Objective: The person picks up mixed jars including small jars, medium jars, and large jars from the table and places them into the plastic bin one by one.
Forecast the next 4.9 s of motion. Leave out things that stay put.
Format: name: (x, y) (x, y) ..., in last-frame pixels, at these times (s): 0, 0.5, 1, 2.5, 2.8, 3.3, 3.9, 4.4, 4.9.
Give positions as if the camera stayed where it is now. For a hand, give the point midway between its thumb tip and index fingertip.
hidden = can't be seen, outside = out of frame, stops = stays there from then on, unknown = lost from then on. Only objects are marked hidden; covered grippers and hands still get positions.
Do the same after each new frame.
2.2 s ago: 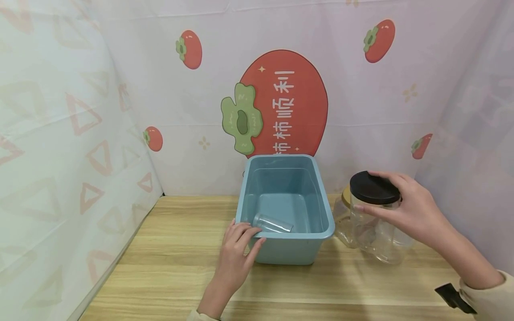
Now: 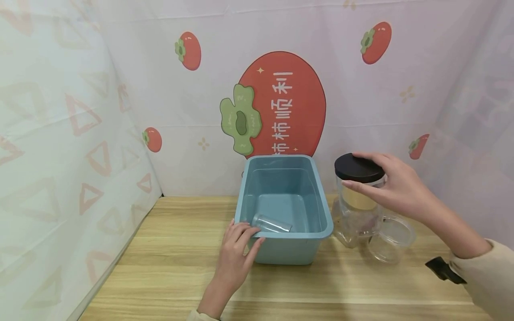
tall clear jar with black lid: (360, 195) (356, 191) (351, 185) (335, 177) (331, 175) (324, 172) (316, 173) (309, 173) (302, 175)
right hand: (352, 171) (347, 166) (340, 161) (320, 151) (315, 150) (307, 149) (301, 149) (295, 150) (286, 153)

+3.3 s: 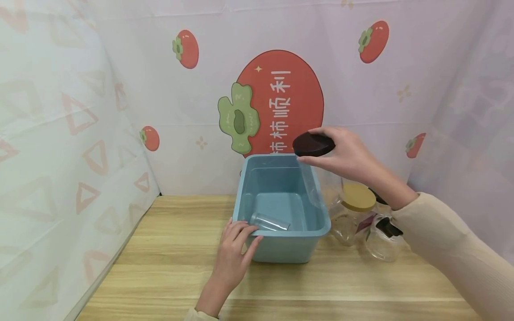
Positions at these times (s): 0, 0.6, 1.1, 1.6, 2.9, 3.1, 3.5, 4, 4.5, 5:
tall clear jar with black lid: (321, 171) (315, 173) (308, 173) (299, 175) (293, 178) (292, 179) (292, 180) (290, 181) stops
right hand: (305, 148) (299, 148) (293, 149) (284, 152) (276, 156) (275, 157) (274, 158) (272, 159) (272, 161) (270, 163)

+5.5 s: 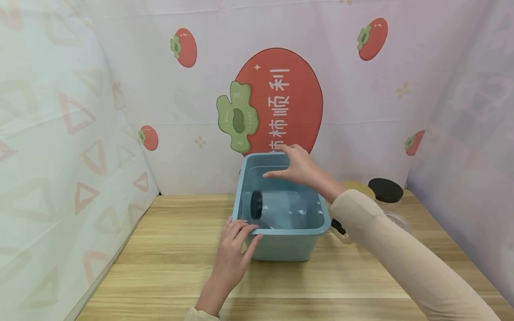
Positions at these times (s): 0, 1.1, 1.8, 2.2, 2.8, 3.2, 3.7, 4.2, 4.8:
right hand: (271, 162) (286, 164) (293, 167) (299, 169) (311, 172) (320, 174) (330, 179) (337, 182) (344, 184)

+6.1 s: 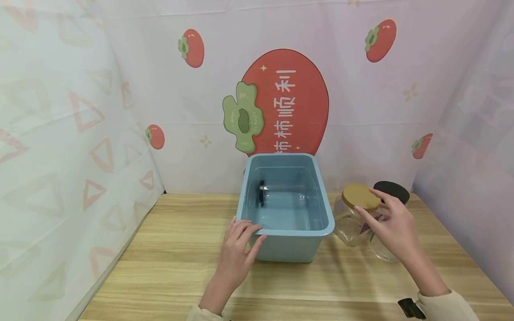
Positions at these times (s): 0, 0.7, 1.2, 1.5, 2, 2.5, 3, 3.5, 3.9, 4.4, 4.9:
right hand: (366, 202) (373, 204) (378, 209) (380, 210) (383, 212) (389, 215) (392, 218) (390, 221) stops

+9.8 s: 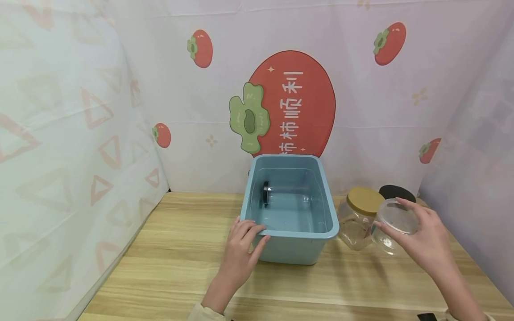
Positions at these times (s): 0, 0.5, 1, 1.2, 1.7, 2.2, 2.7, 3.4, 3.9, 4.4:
short clear jar with clear lid: (394, 226) (396, 224) (399, 221) (400, 219) (400, 217) (399, 214) (398, 211) (395, 205) (392, 201) (390, 198)
right hand: (389, 213) (390, 211) (394, 207) (394, 205) (393, 202) (393, 199) (392, 194) (388, 190) (384, 186) (381, 182)

